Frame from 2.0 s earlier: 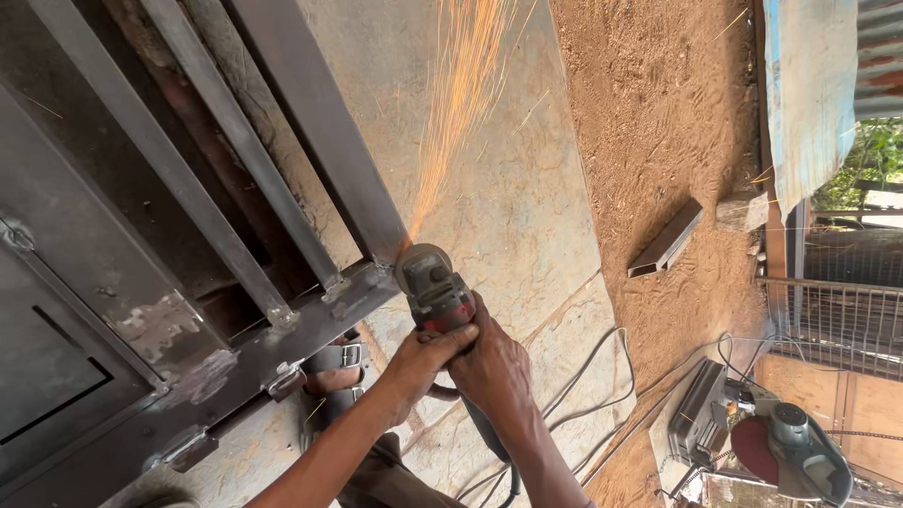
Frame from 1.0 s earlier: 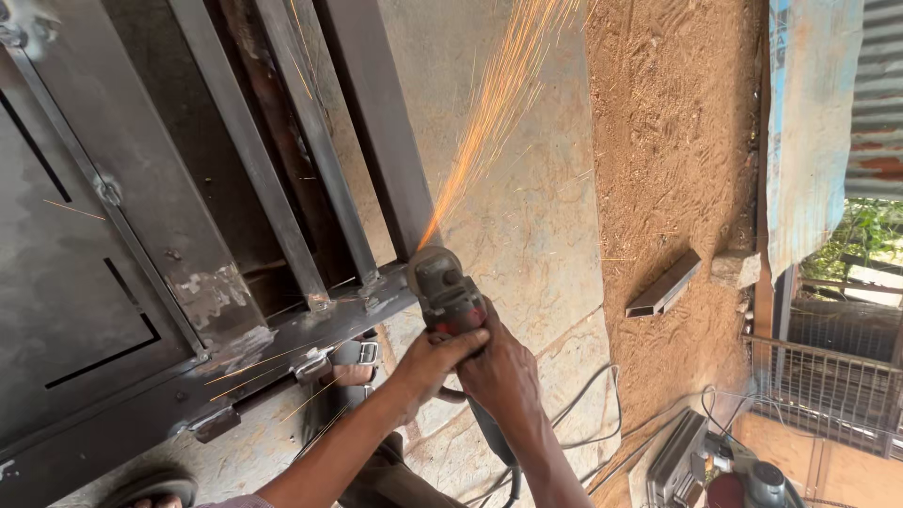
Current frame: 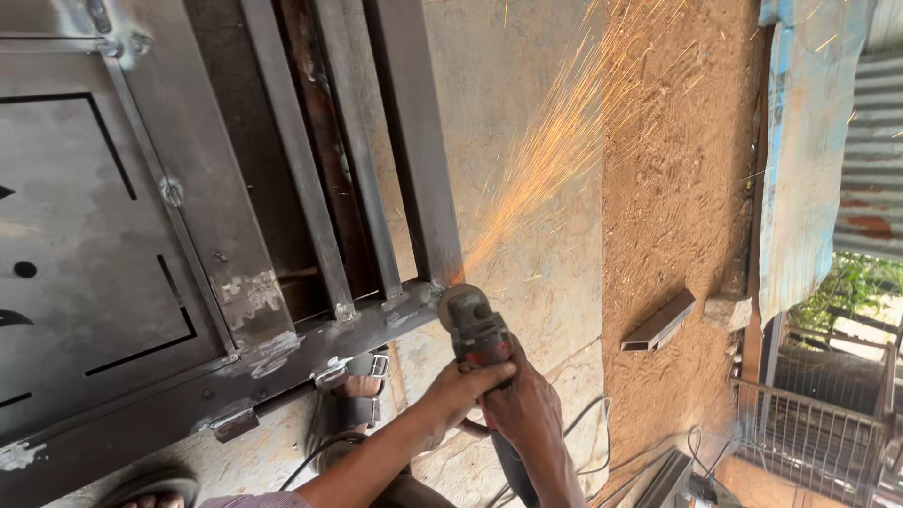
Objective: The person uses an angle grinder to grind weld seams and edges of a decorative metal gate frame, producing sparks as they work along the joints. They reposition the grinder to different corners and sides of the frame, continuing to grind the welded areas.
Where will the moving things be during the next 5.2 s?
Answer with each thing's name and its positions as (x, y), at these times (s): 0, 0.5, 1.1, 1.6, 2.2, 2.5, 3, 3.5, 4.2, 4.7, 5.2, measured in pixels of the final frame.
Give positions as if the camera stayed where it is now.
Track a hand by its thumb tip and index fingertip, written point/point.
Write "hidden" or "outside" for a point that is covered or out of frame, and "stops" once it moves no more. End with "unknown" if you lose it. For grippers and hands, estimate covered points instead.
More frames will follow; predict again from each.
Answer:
red and black angle grinder: (485, 354) (494, 361) (474, 363) (462, 354) (468, 361) (468, 353) (463, 345) (460, 336) (457, 343) (467, 340) (462, 331)
left hand: (509, 367)/(502, 365) (516, 380)/(511, 379) (493, 383)/(485, 384) (483, 376)/(478, 376) (484, 381)/(475, 370) (483, 378)/(473, 369) (479, 368)/(476, 354) (480, 367)/(481, 344) (480, 365)/(481, 342) (481, 365)/(472, 352) (484, 348)/(474, 335)
right hand: (481, 376)/(500, 333) (487, 382)/(511, 338) (464, 395)/(500, 344) (462, 389)/(495, 339) (463, 386)/(503, 339) (463, 381)/(503, 331) (443, 379)/(498, 319) (439, 375)/(497, 309) (441, 378)/(494, 312) (450, 364)/(502, 317) (446, 350)/(489, 308)

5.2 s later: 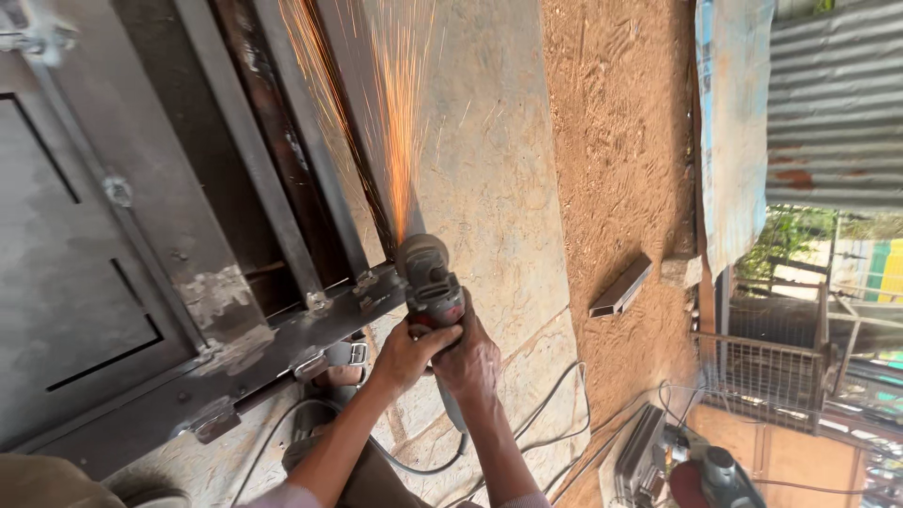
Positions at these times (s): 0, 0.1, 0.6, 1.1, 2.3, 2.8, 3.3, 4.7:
red and black angle grinder: (437, 312) (445, 307) (449, 314) (440, 322) (438, 346) (435, 343) (452, 361) (309, 338)
left hand: (460, 325)/(449, 315) (470, 323)/(457, 324) (469, 332)/(461, 312) (462, 336)/(460, 317) (456, 362)/(447, 370) (457, 359)/(448, 370) (480, 371)/(444, 368) (277, 424)/(288, 329)
right hand: (424, 332)/(461, 286) (439, 334)/(472, 283) (440, 327)/(470, 288) (429, 343)/(470, 293) (438, 367)/(469, 322) (437, 361)/(467, 319) (450, 370)/(464, 357) (355, 333)/(303, 324)

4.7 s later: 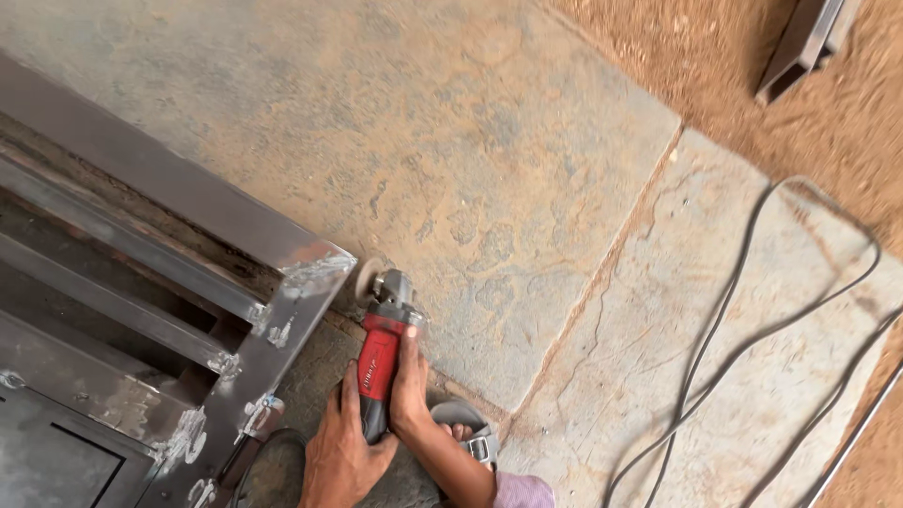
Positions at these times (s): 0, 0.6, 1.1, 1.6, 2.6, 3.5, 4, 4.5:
red and black angle grinder: (380, 350) (363, 352) (357, 354) (344, 362) (411, 313) (405, 303) (399, 302) (403, 313)
left hand: (395, 434)/(348, 356) (379, 435)/(331, 365) (376, 438)/(325, 375) (364, 441)/(313, 386) (468, 360)/(407, 322) (466, 326)/(407, 296) (454, 333)/(395, 307) (465, 334)/(405, 305)
right hand: (414, 324)/(380, 337) (398, 323)/(366, 333) (389, 323)/(365, 328) (378, 329)/(365, 322) (410, 267)/(402, 286) (378, 251)/(390, 286) (373, 251)/(382, 291) (376, 265)/(383, 297)

